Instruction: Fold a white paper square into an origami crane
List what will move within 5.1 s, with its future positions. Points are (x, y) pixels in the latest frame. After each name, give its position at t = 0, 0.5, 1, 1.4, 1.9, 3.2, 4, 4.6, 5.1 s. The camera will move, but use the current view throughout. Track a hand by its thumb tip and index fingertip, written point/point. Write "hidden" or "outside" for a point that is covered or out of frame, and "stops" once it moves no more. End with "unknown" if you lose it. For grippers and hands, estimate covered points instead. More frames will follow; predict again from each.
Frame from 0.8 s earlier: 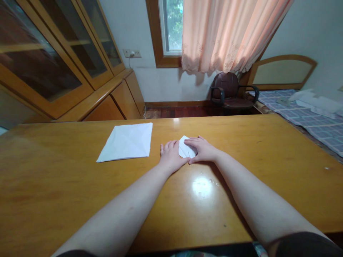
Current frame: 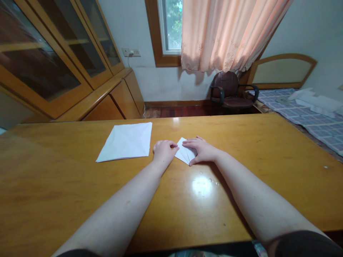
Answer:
small folded white origami paper: (185, 151) (184, 151) (183, 153) (183, 151) (183, 151) (190, 146) (185, 145) stops
left hand: (178, 148)/(177, 147) (175, 146)/(174, 147) (174, 144)/(175, 145) (179, 148)/(174, 142) (179, 149)/(171, 143) (188, 152)/(192, 146) (181, 145)/(173, 132) (182, 152)/(183, 146) (190, 160)/(192, 149)
right hand: (190, 165)/(181, 145) (189, 165)/(181, 148) (189, 164)/(182, 150) (188, 161)/(182, 148) (188, 161)/(182, 149) (194, 142)/(190, 148) (191, 142)/(190, 146) (190, 147)/(192, 145) (192, 146)/(190, 141)

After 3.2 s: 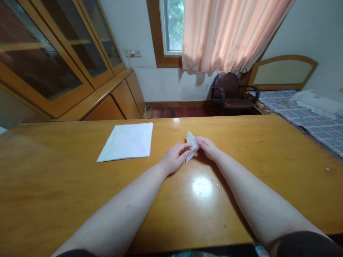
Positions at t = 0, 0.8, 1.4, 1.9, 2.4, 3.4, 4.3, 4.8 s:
small folded white origami paper: (191, 146) (186, 145) (188, 149) (186, 147) (185, 143) (189, 138) (188, 141) (188, 141)
left hand: (189, 152)/(193, 147) (182, 146)/(174, 132) (183, 153)/(184, 147) (190, 161)/(192, 150) (181, 151)/(185, 150) (179, 150)/(181, 143) stops
right hand: (195, 143)/(190, 148) (192, 143)/(191, 147) (191, 148)/(193, 146) (193, 146)/(191, 141) (197, 142)/(191, 142) (192, 144)/(193, 144) (190, 146)/(192, 148) (191, 146)/(190, 146)

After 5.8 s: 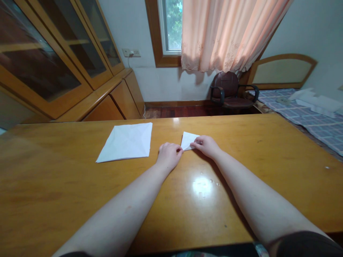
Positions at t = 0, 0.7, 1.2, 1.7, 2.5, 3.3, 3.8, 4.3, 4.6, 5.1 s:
left hand: (182, 150)/(182, 152) (179, 150)/(181, 148) (194, 165)/(194, 152) (194, 165)/(190, 149) (192, 162)/(188, 146) (190, 159)/(185, 145) (187, 157)/(186, 149) (188, 159)/(188, 150) (192, 164)/(195, 154) (183, 154)/(186, 144)
right hand: (191, 144)/(194, 147) (192, 144)/(197, 145) (193, 143)/(196, 145) (194, 142)/(196, 144) (196, 141)/(195, 137) (196, 142)/(195, 136) (196, 139)/(192, 137) (191, 146)/(187, 143) (196, 141)/(195, 140) (194, 143)/(192, 136)

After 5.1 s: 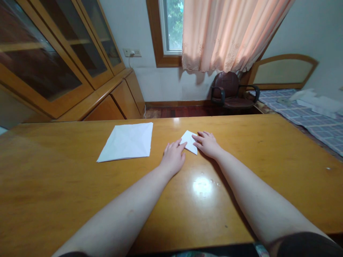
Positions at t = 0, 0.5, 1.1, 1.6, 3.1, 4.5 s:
small folded white origami paper: (190, 141) (189, 143) (188, 145) (187, 146) (185, 148) (181, 146)
left hand: (184, 154)/(187, 144) (180, 152)/(185, 142) (183, 150)/(185, 146) (186, 152)/(188, 151) (183, 155)/(190, 149) (177, 151)/(185, 146)
right hand: (194, 143)/(193, 136) (193, 145)/(190, 137) (192, 147)/(189, 141) (192, 147)/(190, 145) (191, 154)/(186, 146) (193, 146)/(189, 146)

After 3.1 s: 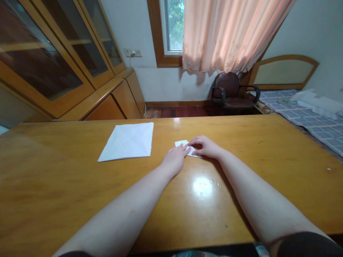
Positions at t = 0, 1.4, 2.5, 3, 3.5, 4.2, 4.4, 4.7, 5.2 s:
small folded white origami paper: (186, 148) (182, 146) (181, 143) (181, 143) (184, 141) (190, 136) (195, 141) (193, 142) (196, 144)
left hand: (184, 155)/(191, 149) (178, 151)/(186, 146) (193, 164)/(190, 148) (190, 161)/(178, 145) (182, 149)/(175, 139) (188, 136)/(187, 129) (193, 137)/(192, 132) (189, 135)/(190, 133) (190, 139)/(193, 136)
right hand: (191, 154)/(187, 146) (194, 146)/(190, 146) (191, 150)/(190, 149) (191, 150)/(189, 148) (191, 151)/(192, 148) (193, 144)/(195, 142) (196, 138)/(198, 133) (196, 139)/(197, 137) (200, 137)/(198, 136)

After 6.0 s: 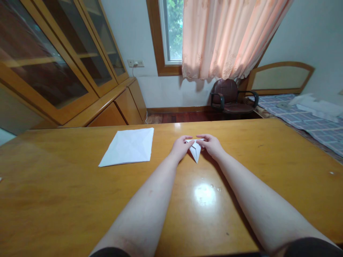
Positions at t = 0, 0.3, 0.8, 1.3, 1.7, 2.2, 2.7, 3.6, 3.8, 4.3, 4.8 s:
left hand: (194, 142)/(193, 138) (196, 143)/(195, 141) (194, 142)/(195, 141) (195, 143)/(196, 144) (193, 141)/(194, 141) (194, 141)/(192, 142) (193, 141)/(192, 143) (188, 136)/(187, 143) (188, 135)/(188, 143) (195, 142)/(194, 144) (193, 140)/(192, 142)
right hand: (197, 141)/(197, 137) (197, 141)/(199, 140) (200, 136)/(202, 143) (198, 142)/(199, 144) (198, 140)/(200, 142) (197, 140)/(200, 144) (196, 142)/(198, 146) (197, 141)/(199, 145) stops

